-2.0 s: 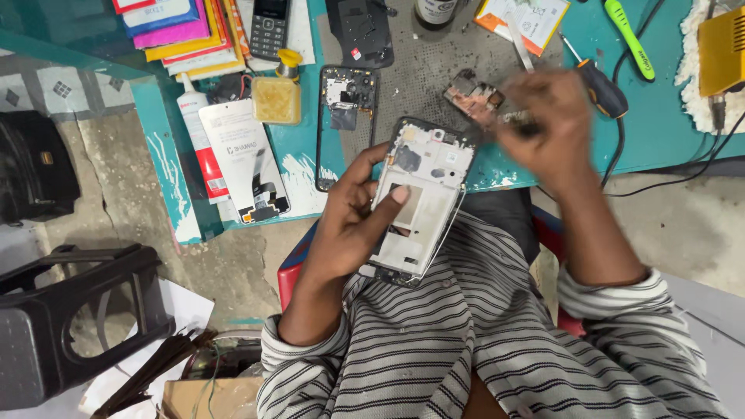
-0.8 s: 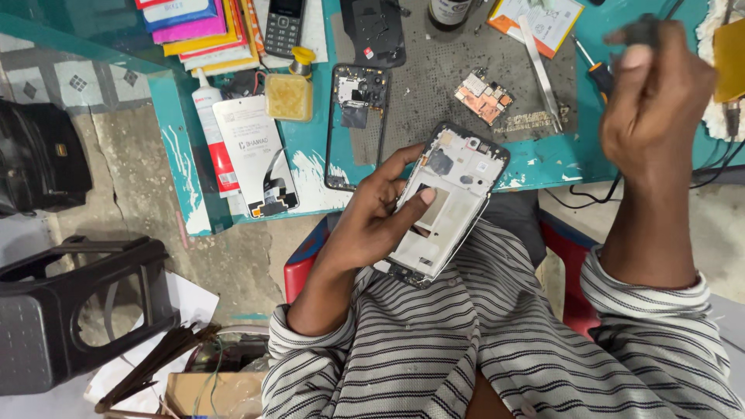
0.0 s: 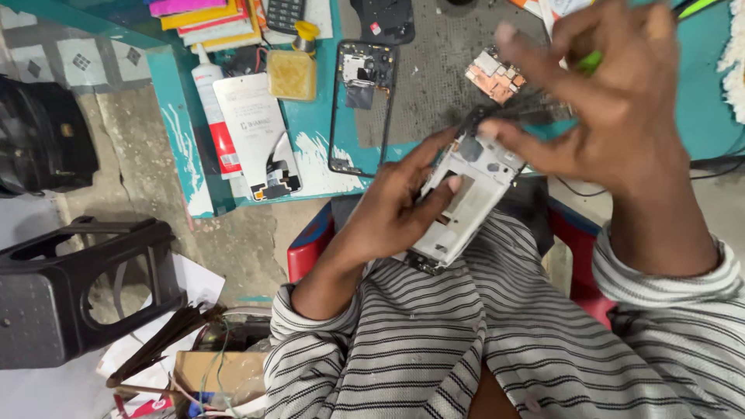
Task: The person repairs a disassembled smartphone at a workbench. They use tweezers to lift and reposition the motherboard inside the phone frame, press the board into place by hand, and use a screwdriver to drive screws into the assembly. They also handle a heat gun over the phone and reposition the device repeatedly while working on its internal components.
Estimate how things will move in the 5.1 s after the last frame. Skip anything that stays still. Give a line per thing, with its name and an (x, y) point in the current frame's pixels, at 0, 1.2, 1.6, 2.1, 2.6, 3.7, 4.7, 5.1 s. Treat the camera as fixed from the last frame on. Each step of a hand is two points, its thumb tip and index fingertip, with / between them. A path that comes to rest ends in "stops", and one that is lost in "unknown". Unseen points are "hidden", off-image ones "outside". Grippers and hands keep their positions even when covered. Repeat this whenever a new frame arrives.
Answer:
smartphone chassis with silver interior: (463, 198) (416, 180) (415, 178) (427, 180) (430, 181) (431, 156) (325, 157) (303, 164)
phone motherboard with copper shielding: (495, 76) (494, 67) (585, 38) (593, 56) (595, 55) (546, 88) (313, 181) (285, 184)
green toothbrush: (594, 59) (662, 20) stops
left hand: (457, 191)/(461, 131) (396, 170)/(394, 128) (395, 165)/(390, 123) (406, 166)/(401, 120) (409, 168)/(403, 122) (416, 147)/(402, 98) (308, 176)/(315, 154) (279, 175)/(295, 162)
right hand: (467, 151)/(477, 60) (503, 95)/(514, 73) (626, 48)/(578, 46) (647, 70)/(586, 68) (643, 79)/(584, 65) (568, 77)/(558, 84) (673, 70)/(673, 63) outside

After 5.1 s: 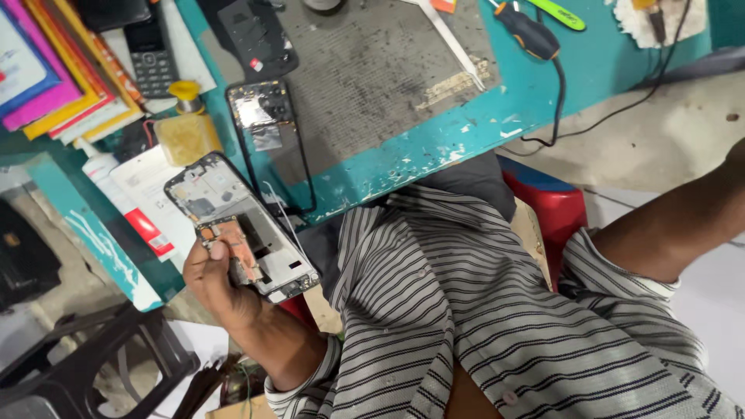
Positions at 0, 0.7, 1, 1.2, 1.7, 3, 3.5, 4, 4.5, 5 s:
smartphone chassis with silver interior: (239, 228) (191, 269) (147, 297) (154, 289) (202, 253) (287, 220) (319, 197) (323, 185) (312, 185) (311, 192)
phone motherboard with copper shielding: (232, 249) (185, 297) (146, 328) (153, 318) (195, 278) (284, 239) (324, 219) (343, 225) (335, 228) (338, 237)
metal tweezers: (452, 42) (452, 42) (452, 42) (452, 42) (436, 41) (387, 83) stops
thin metal pry blade: hidden hidden hidden hidden hidden hidden hidden (491, 56) (376, 181) (360, 205)
left hand: (217, 249)/(231, 228) (160, 300)/(186, 282) (119, 334)/(146, 313) (125, 325)/(151, 305) (175, 280)/(196, 263) (277, 231)/(281, 238) (313, 211)/(319, 202) (331, 218)/(326, 227) (330, 223)/(316, 247) (339, 235)/(326, 249)
right hand: (717, 62)/(723, 52) (587, 78)/(596, 66) (546, 96)/(552, 77) (513, 98)/(525, 85) (461, 82)/(464, 79) (552, 23)/(551, 14) (494, 36)/(493, 28) (480, 92)/(491, 85) (390, 180)/(389, 168) (392, 209)/(363, 204)

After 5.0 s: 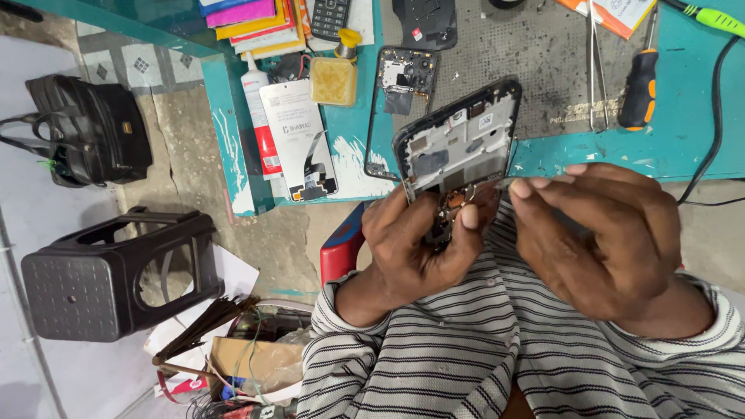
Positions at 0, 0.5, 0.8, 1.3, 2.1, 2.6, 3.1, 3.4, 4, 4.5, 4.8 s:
smartphone chassis with silver interior: (456, 157) (456, 161) (456, 159) (460, 160) (466, 161) (502, 149) (522, 165) (517, 168) (516, 172) stops
phone motherboard with copper shielding: (463, 207) (465, 214) (464, 213) (468, 209) (474, 211) (504, 210) (518, 226) (513, 228) stops
thin metal pry blade: (505, 183) (499, 189) (494, 187) (500, 185) (526, 185) (564, 192) (558, 206) (547, 210) (549, 211) (567, 216) (563, 211)
left hand: (468, 204)/(445, 214) (465, 212)/(440, 226) (465, 212)/(443, 220) (469, 207)/(447, 218) (472, 211)/(448, 221) (509, 208)/(474, 227) (527, 227)/(486, 228) (520, 229)/(483, 240) (524, 231)/(491, 237) stops
right hand: (531, 198)/(516, 181) (529, 202)/(512, 182) (524, 198)/(508, 180) (534, 197)/(513, 179) (540, 194)/(547, 181) (584, 205)/(574, 202) (559, 224)/(572, 209) (561, 228)/(565, 210) (568, 230)/(571, 210) (571, 231)/(577, 215) (573, 227)/(579, 210)

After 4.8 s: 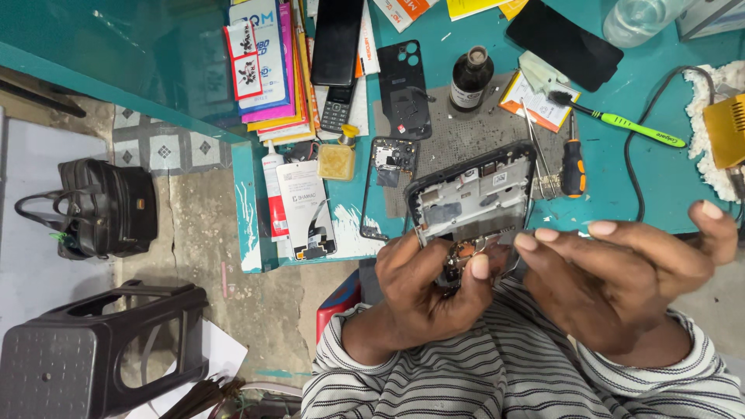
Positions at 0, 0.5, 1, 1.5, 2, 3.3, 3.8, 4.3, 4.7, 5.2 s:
smartphone chassis with silver interior: (470, 211) (469, 210) (470, 209) (432, 194) (446, 201) (472, 217) (476, 221) (476, 227) (477, 227) (471, 229)
phone motherboard with copper shielding: (476, 257) (476, 257) (478, 256) (435, 220) (448, 228) (499, 173) (484, 178) (476, 183) (477, 186) (474, 191)
thin metal pry blade: (509, 237) (502, 239) (506, 235) (575, 155) (568, 150) stops
left hand: (481, 255)/(459, 264) (482, 255)/(462, 262) (484, 254)/(462, 262) (432, 208)/(432, 216) (446, 217)/(434, 230) (460, 212)/(442, 164) (461, 220)/(449, 173) (443, 208)/(450, 180) (446, 208)/(451, 184) (457, 219)/(449, 181)
right hand: (525, 258)/(525, 241) (519, 262)/(521, 244) (527, 261)/(527, 245) (591, 173)/(588, 166) (531, 205)/(545, 196) (531, 175)/(550, 154) (509, 190)/(515, 167) (496, 193)/(501, 171) (487, 215)/(490, 177) (475, 218)/(463, 187)

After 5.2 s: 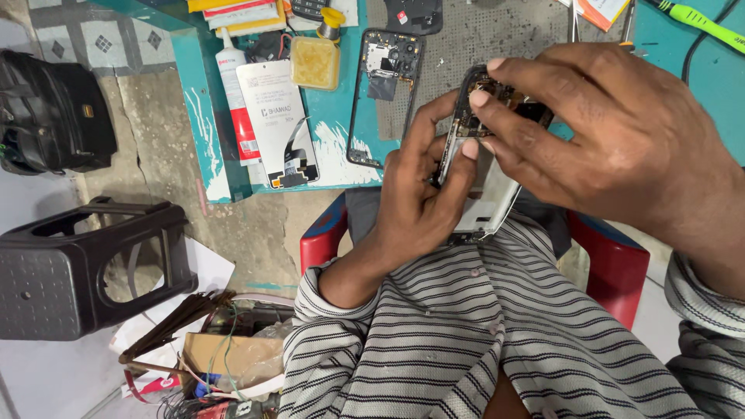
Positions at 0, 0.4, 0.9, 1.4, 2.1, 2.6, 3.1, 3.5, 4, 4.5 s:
smartphone chassis with silver interior: (489, 157) (492, 157) (494, 159) (498, 180) (478, 149) (493, 164) (501, 171) (508, 170) (515, 178) (514, 187)
phone motherboard with copper shielding: (501, 107) (504, 109) (503, 109) (493, 145) (450, 111) (464, 134) (467, 151) (476, 157) (466, 178) (463, 189)
left hand: (472, 144)/(466, 93) (474, 147)/(467, 94) (462, 134)/(461, 112) (483, 142)/(482, 120) (444, 110)/(437, 93) (463, 132)/(447, 124) (497, 154)/(470, 121) (494, 163)/(477, 119) (492, 173)/(459, 144) (504, 182)/(462, 159)
right hand: (496, 144)/(487, 101) (502, 147)/(492, 107) (515, 143)/(498, 86) (539, 124)/(538, 89) (538, 175)/(532, 159) (540, 151)/(542, 131) (530, 157)/(554, 134) (528, 150)/(542, 147) (525, 167)/(537, 156) (522, 181)/(539, 173)

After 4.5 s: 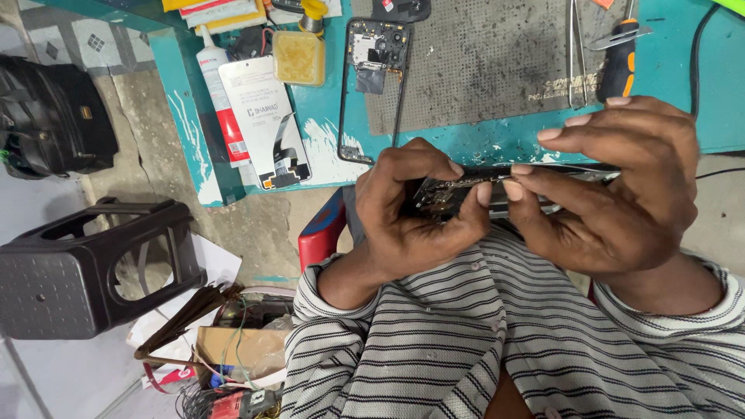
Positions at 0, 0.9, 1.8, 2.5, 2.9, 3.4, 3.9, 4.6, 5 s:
phone motherboard with copper shielding: (447, 196) (440, 206) (436, 199) (437, 186) (434, 201) (429, 208) (430, 214) (429, 225) (426, 219)
left hand: (489, 187)/(444, 166) (487, 193)/(445, 176) (479, 187)/(445, 169) (458, 171)/(441, 159) (475, 188)/(445, 174) (478, 194)/(443, 181) (480, 195)/(444, 188) (482, 206)/(442, 199) (479, 199)/(445, 200)
right hand: (510, 184)/(527, 175) (502, 192)/(529, 179) (498, 179)/(527, 172) (545, 178)/(542, 166) (531, 187)/(520, 179) (533, 187)/(518, 182) (537, 192)/(521, 189) (540, 205)/(523, 202) (515, 217)/(517, 195)

